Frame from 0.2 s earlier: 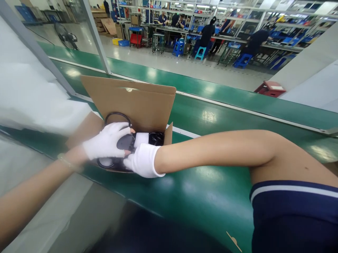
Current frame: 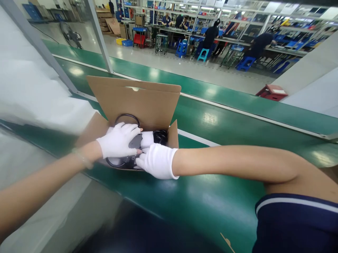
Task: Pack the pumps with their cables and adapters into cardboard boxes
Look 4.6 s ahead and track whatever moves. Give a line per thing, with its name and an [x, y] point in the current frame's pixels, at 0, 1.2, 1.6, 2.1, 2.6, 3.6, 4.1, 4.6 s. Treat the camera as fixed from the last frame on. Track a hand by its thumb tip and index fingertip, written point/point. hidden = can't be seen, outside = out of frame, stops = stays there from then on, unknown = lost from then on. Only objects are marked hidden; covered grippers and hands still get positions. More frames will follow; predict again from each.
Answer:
black pump with cable: [133, 144] [146, 151] [147, 147] [152, 146] [159, 142] [160, 142] [161, 141] [161, 145]
left hand: [139, 151]/[141, 132] [154, 146]/[151, 135] [147, 156]/[148, 138] [159, 158]/[155, 140] [165, 153]/[159, 129] [167, 156]/[162, 128] [164, 152]/[161, 131] [163, 152]/[166, 134]
right hand: [149, 167]/[143, 164] [139, 132]/[139, 134] [203, 131]/[198, 117] [162, 150]/[161, 136] [170, 147]/[172, 138] unknown

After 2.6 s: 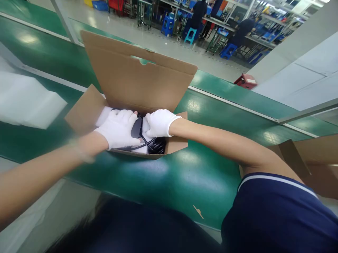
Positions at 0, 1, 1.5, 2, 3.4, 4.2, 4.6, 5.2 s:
black pump with cable: [135, 129] [137, 129] [138, 128] [137, 132] [137, 136] [137, 136] hidden hidden
brown cardboard box with lid: [135, 109] [135, 109] [135, 109] [135, 109] [138, 113] [131, 122] [132, 130] [133, 129]
left hand: [142, 140]/[136, 115] [144, 143]/[140, 114] [142, 139]/[139, 117] [141, 140]/[144, 120] [137, 151]/[161, 127] unknown

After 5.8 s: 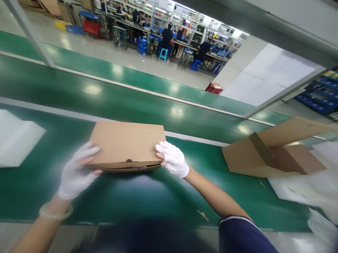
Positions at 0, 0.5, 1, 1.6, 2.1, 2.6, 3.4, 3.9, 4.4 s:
left hand: [99, 165]/[96, 156] [105, 165]/[99, 157] [105, 162]/[101, 158] [123, 169]/[103, 156] [126, 166]/[104, 156] [117, 155]/[107, 144] [136, 140]/[135, 121] [135, 160]/[143, 128] [132, 126]/[123, 120]
right hand: [163, 164]/[157, 153] [151, 168]/[151, 162] [131, 175]/[130, 181] [131, 169]/[131, 168] [133, 166]/[133, 165] [132, 160]/[134, 160] [133, 161]/[133, 160] [135, 161]/[135, 159] [132, 154]/[133, 156]

